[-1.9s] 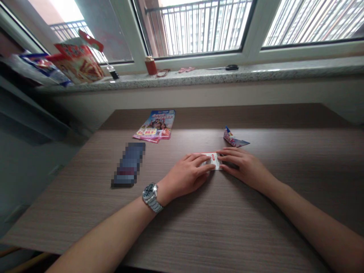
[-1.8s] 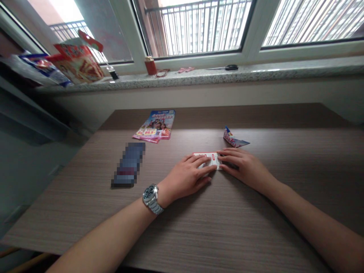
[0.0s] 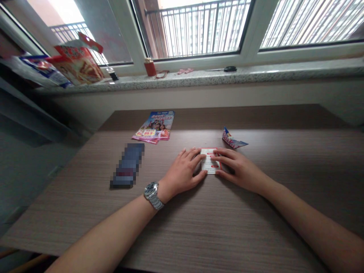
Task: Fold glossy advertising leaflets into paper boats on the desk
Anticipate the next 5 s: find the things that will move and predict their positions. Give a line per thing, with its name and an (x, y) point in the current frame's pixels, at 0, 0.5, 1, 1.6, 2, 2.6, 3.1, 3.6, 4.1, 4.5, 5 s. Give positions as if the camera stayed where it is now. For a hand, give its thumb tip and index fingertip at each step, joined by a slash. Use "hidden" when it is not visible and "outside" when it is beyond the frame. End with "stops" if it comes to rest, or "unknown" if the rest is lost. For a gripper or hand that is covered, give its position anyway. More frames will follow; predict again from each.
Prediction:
left hand: (207, 172)/(208, 157) (207, 172)/(208, 155) (207, 173)/(208, 155) (205, 170)/(213, 161) (209, 175)/(215, 166) (205, 170)/(209, 167) (205, 172)/(210, 168) (206, 170)/(207, 168) (209, 175)/(207, 165) (207, 168)/(206, 166) (204, 162)/(202, 163)
right hand: (218, 172)/(210, 159) (218, 171)/(210, 158) (218, 171)/(210, 157) (218, 171)/(211, 157) (219, 170)/(213, 158) (221, 171)/(213, 167) (221, 171)/(214, 167) (222, 170)/(217, 165) (220, 172)/(215, 170) (221, 170)/(214, 167) (220, 174)/(213, 170)

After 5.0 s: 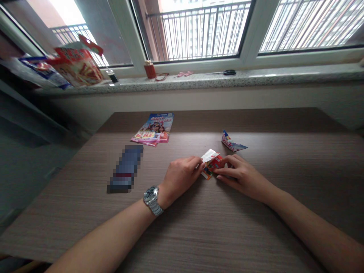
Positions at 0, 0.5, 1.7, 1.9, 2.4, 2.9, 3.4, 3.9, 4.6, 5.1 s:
left hand: (203, 166)/(201, 166) (189, 156)/(193, 150) (207, 172)/(212, 165) (208, 173)/(212, 166) (209, 176)/(214, 167) (210, 187)/(217, 175) (211, 187)/(219, 175) (211, 187)/(218, 177) (211, 186)/(219, 173) (211, 186)/(218, 173)
right hand: (220, 177)/(212, 173) (224, 177)/(215, 169) (222, 179)/(213, 165) (223, 176)/(213, 168) (226, 172)/(218, 169) (231, 168)/(224, 169) (225, 163)/(221, 164) (219, 160)/(218, 160) (218, 160)/(217, 160) (220, 172)/(214, 165)

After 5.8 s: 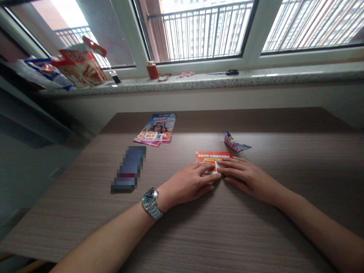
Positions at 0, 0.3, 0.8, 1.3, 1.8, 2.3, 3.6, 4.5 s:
left hand: (213, 188)/(222, 177) (212, 190)/(222, 179) (211, 191)/(221, 180) (211, 191)/(221, 181) (213, 192)/(222, 179) (216, 196)/(223, 179) (217, 195)/(223, 180) (218, 202)/(223, 180)

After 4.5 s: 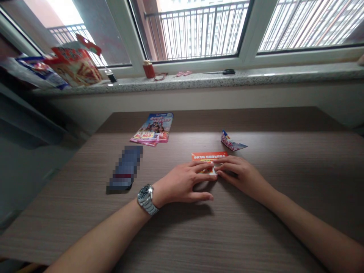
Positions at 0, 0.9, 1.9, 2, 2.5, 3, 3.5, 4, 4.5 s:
right hand: (219, 173)/(216, 173) (221, 169)/(223, 169) (226, 159)/(228, 162) (226, 158)/(228, 161) (229, 157)/(231, 159) (230, 157)/(231, 160) (227, 163)/(229, 164) (219, 174)/(222, 176) (229, 160)/(230, 163)

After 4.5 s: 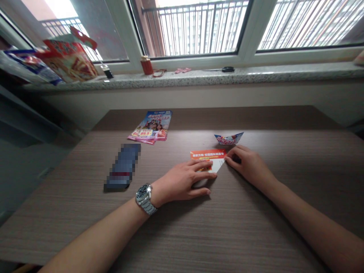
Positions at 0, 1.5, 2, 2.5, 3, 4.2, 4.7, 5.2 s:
left hand: (210, 194)/(218, 177) (206, 180)/(216, 173) (204, 176)/(211, 173) (205, 169)/(208, 163) (204, 178)/(205, 178) (201, 169)/(199, 169) (203, 169)/(207, 166) (207, 178)/(213, 165)
right hand: (228, 157)/(229, 161) (222, 175)/(212, 170) (223, 175)/(213, 170) (221, 178)/(210, 172) (221, 185)/(210, 180) (221, 185)/(210, 179) (221, 185)/(210, 178) (222, 181)/(211, 175)

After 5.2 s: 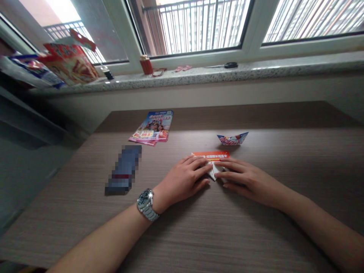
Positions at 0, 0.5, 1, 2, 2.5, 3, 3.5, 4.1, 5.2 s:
left hand: (210, 181)/(216, 167) (212, 187)/(219, 169) (213, 191)/(220, 171) (214, 192)/(219, 171) (217, 190)/(218, 167) (216, 189)/(218, 166) (216, 189)/(218, 166) (216, 188)/(220, 170) (214, 194)/(218, 178)
right hand: (226, 184)/(215, 178) (225, 179)/(215, 167) (229, 181)/(217, 170) (227, 178)/(217, 166) (226, 177)/(216, 164) (225, 177)/(215, 166) (227, 179)/(214, 168) (226, 182)/(216, 174) (226, 180)/(215, 171)

